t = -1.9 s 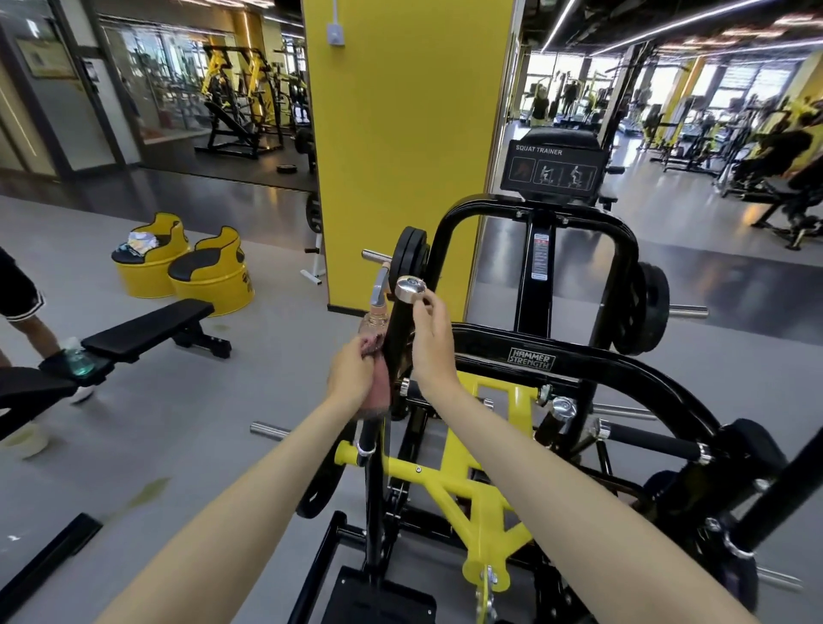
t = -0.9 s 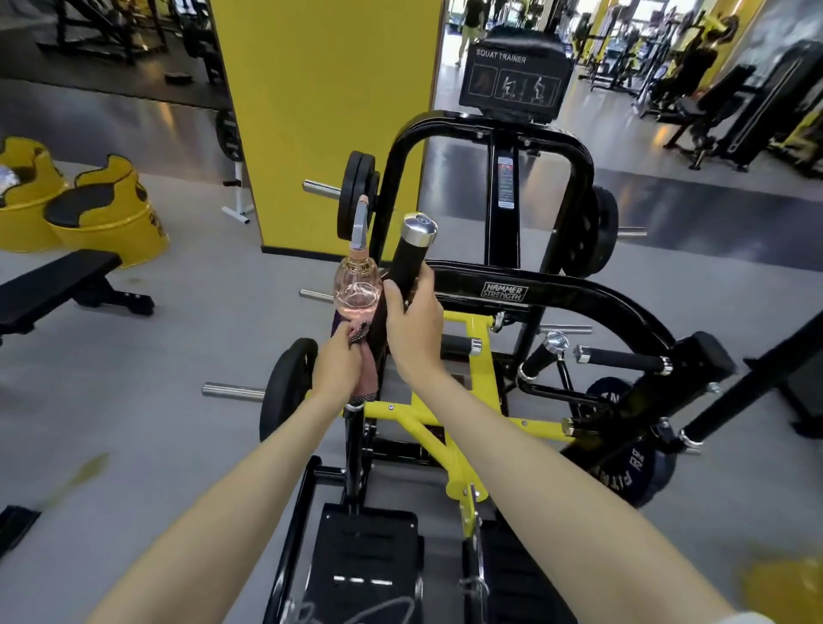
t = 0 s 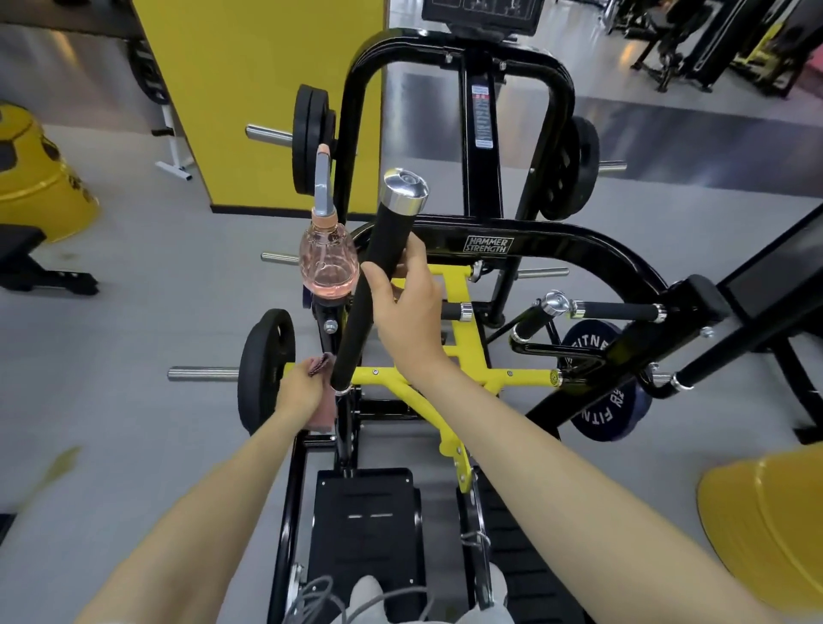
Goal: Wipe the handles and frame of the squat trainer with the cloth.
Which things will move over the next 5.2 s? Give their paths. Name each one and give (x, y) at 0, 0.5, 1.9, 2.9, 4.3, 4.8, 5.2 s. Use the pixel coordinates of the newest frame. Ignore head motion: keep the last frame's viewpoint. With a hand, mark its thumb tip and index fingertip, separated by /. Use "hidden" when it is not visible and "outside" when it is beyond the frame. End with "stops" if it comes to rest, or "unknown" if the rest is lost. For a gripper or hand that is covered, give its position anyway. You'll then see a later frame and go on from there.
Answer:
pink cleaning cloth: (324, 396) (337, 379) (399, 278) (374, 349) (373, 376) (386, 302) (386, 246)
left hand: (320, 367)/(328, 373) (329, 346)/(342, 348) (370, 249)/(353, 242) (354, 348)/(339, 342) (346, 369)/(351, 359) (362, 295)/(371, 280) (375, 215)/(377, 211)
right hand: (367, 261)/(385, 233) (364, 259)/(380, 233) (380, 233)/(379, 200) (365, 252)/(374, 230) (367, 257)/(374, 231) (381, 256)/(374, 233) (421, 188)/(393, 209)

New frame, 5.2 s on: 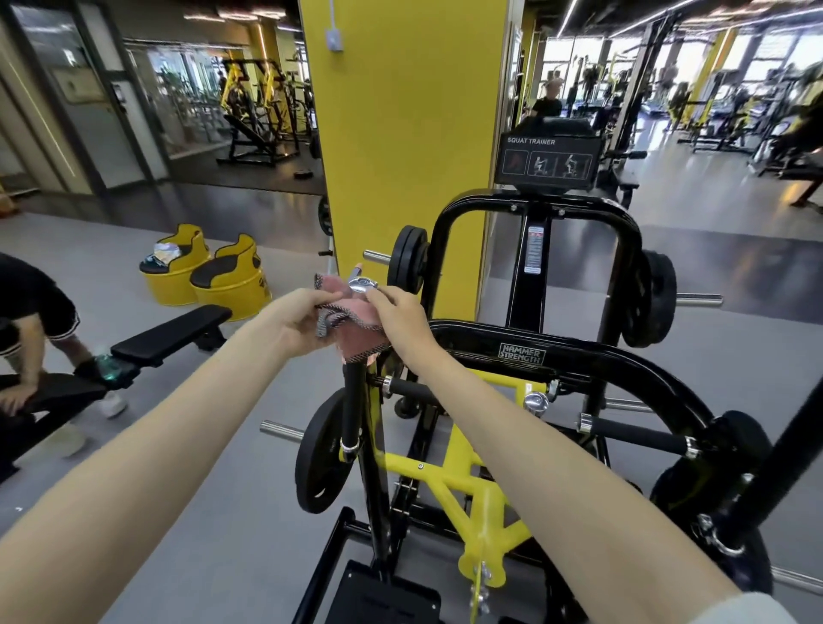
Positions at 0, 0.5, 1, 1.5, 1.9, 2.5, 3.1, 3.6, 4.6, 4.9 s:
pink cleaning cloth: (352, 322) (340, 293) (341, 323) (338, 386) (326, 434) (326, 409) (338, 321) (369, 261) (370, 360) (362, 402)
left hand: (346, 302)/(350, 300) (343, 284)/(365, 280) (340, 316)/(363, 318) (342, 375)/(363, 378) (349, 414)/(365, 420) (343, 398)/(360, 410) (352, 304)/(375, 302) (411, 220)/(411, 236) (381, 255)/(398, 262) (380, 258)/(396, 268)
right hand: (369, 288)/(359, 300) (365, 292)/(386, 281) (344, 302)/(369, 295) (345, 306)/(358, 302) (347, 309)/(358, 306) (347, 309)/(361, 303) (360, 301)/(377, 298) (404, 209)/(377, 228) (388, 349)/(373, 343) (380, 395)/(366, 391)

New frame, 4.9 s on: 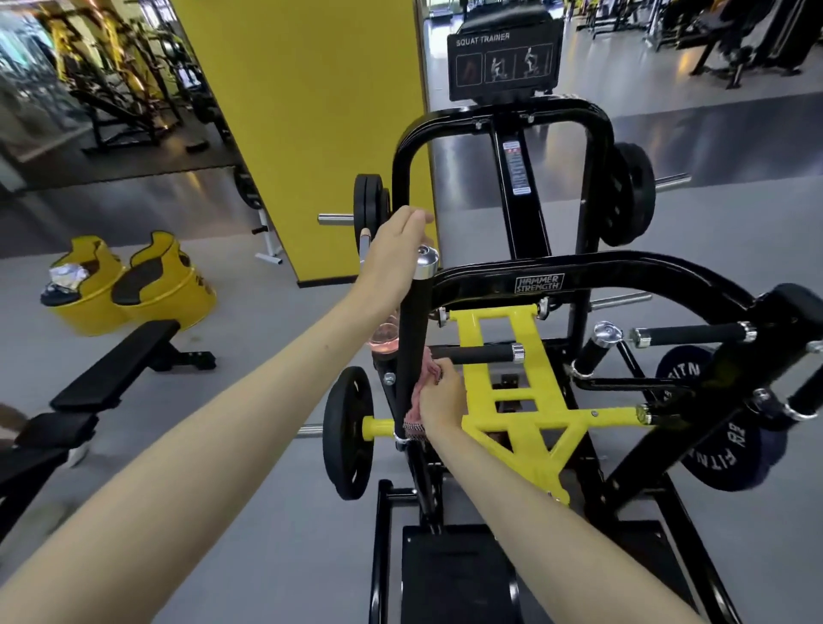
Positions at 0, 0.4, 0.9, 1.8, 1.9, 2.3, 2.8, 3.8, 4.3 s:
pink cleaning cloth: (420, 392) (419, 444) (404, 449) (422, 341) (419, 326) (433, 258) (369, 296) (390, 441) (392, 444)
left hand: (420, 215)/(440, 223) (421, 217)/(442, 224) (417, 214)/(437, 225) (408, 203)/(435, 220) (401, 204)/(428, 220) (382, 192)/(423, 228) (362, 286)/(389, 291) (380, 422)/(389, 436) (380, 432)/(389, 422)
right hand: (435, 377)/(424, 379) (432, 415)/(422, 428) (422, 426)/(415, 426) (438, 327)/(431, 314) (438, 303)/(432, 299) (446, 223)/(425, 225) (398, 326)/(377, 312) (388, 407)/(400, 400) (392, 405)/(401, 407)

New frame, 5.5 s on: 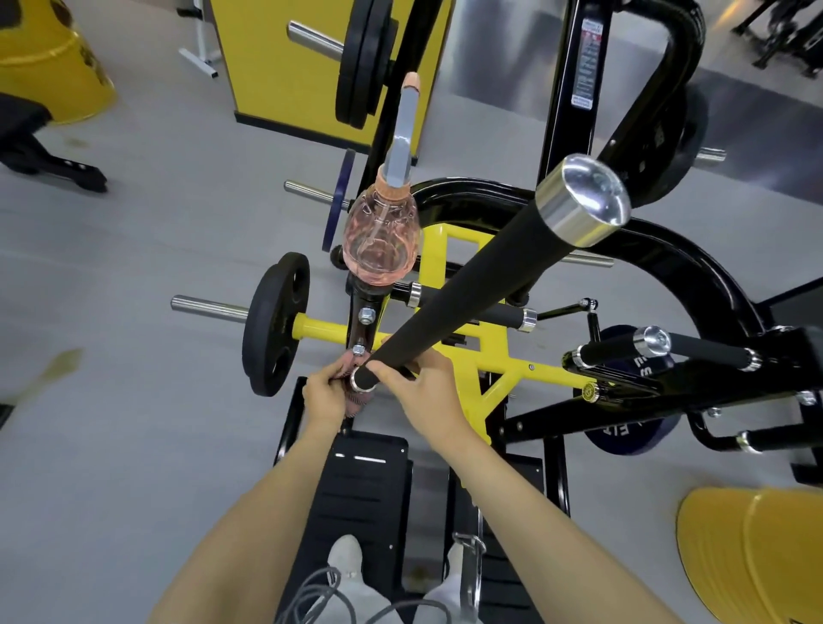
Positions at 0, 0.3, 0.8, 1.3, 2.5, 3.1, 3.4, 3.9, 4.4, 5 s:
pink cleaning cloth: (352, 383) (343, 368) (339, 366) (339, 374) (374, 413) (359, 349) (354, 348) (347, 360) (346, 364) (379, 444)
left hand: (344, 372)/(360, 364) (335, 355)/(349, 352) (340, 348)/(356, 351) (342, 376)/(357, 370) (363, 419)/(370, 399) (343, 378)/(373, 355) (337, 378)/(363, 359) (341, 362)/(355, 360) (353, 370)/(365, 370) (373, 414)/(387, 415)
right hand: (371, 362)/(381, 355) (371, 360)/(381, 356) (373, 364)/(383, 354) (372, 363)/(382, 355) (367, 358)/(381, 351) (368, 359)/(377, 353) (371, 364)/(379, 361) (374, 368)/(382, 358) (368, 361)/(378, 353) (382, 419)/(386, 423)

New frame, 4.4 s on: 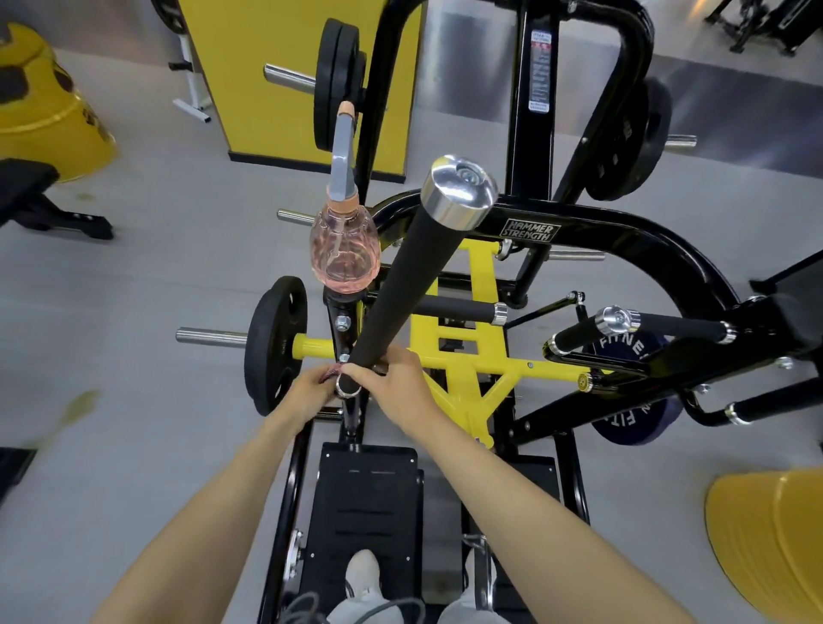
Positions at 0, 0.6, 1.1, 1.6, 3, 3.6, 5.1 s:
pink cleaning cloth: (332, 373) (367, 446) (377, 386) (351, 397) (438, 368) (424, 415) (521, 408)
clear pink spray bottle: (345, 243) (345, 243) (345, 243) (345, 243) (338, 234) (307, 438) (484, 424)
left hand: (339, 378)/(351, 377) (358, 417)/(374, 418) (336, 409)/(334, 395) (315, 432)/(322, 422) (369, 203)/(364, 210) (317, 394)/(308, 415) (525, 383)/(523, 369)
right hand: (342, 364)/(354, 357) (368, 421)/(373, 425) (378, 384)/(370, 385) (355, 391)/(351, 390) (435, 341)/(428, 347) (433, 398)/(425, 398) (523, 391)/(523, 394)

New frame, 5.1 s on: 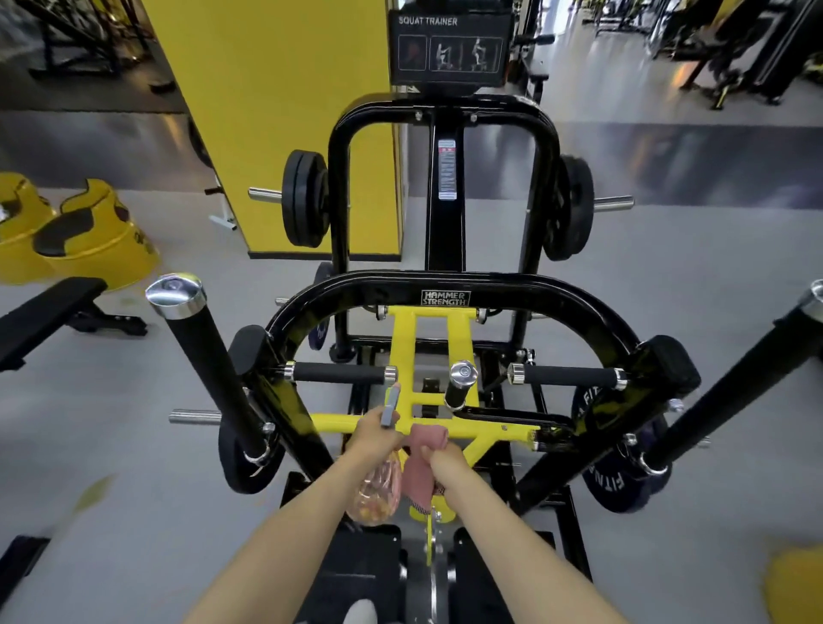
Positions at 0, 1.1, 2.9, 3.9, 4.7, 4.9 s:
pink cleaning cloth: (422, 466) (393, 459) (338, 428) (338, 459) (367, 362) (401, 375)
clear pink spray bottle: (377, 482) (333, 491) (243, 324) stops
left hand: (404, 439)/(399, 425) (348, 451)/(353, 435) (230, 282)/(239, 286) (255, 517)/(253, 535) (363, 372)/(365, 359) (388, 385)/(398, 363)
right hand: (419, 448)/(428, 453) (391, 443)/(401, 448) (334, 415)/(345, 410) (333, 449)/(340, 431) (404, 402)/(400, 408) (411, 398)/(406, 404)

